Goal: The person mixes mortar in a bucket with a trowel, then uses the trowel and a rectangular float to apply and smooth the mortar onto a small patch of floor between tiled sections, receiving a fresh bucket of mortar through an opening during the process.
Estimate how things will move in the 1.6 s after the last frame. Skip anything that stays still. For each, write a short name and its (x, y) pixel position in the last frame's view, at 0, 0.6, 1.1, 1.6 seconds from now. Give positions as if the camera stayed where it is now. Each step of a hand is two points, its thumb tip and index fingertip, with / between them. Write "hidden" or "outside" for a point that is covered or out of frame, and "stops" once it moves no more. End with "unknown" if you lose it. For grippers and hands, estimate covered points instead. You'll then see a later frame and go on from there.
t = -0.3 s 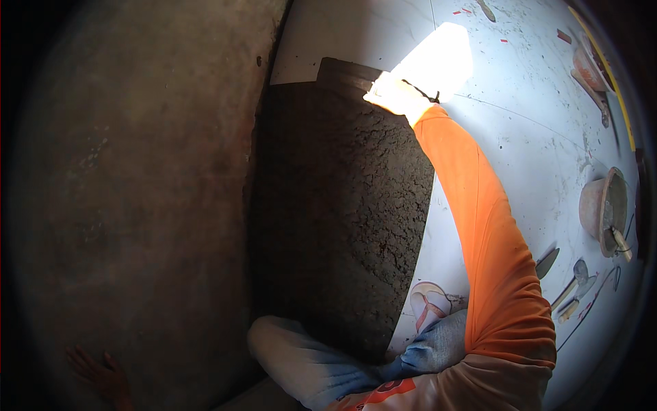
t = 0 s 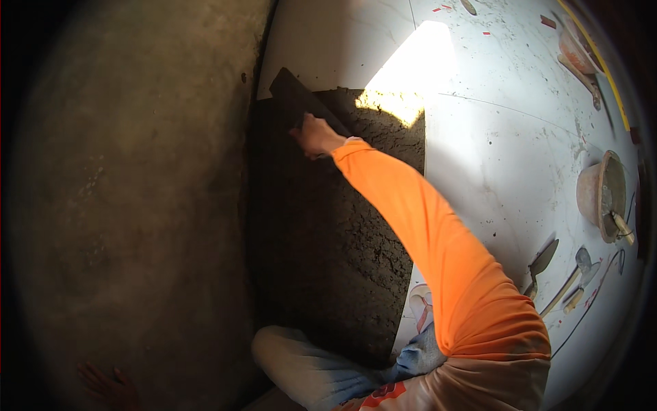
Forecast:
dark rectangular float: (312, 112) (440, 123) (393, 139) (401, 143)
right hand: (294, 132)/(309, 127) (433, 103)/(448, 110) (402, 130)/(413, 120) (406, 142)/(417, 129)

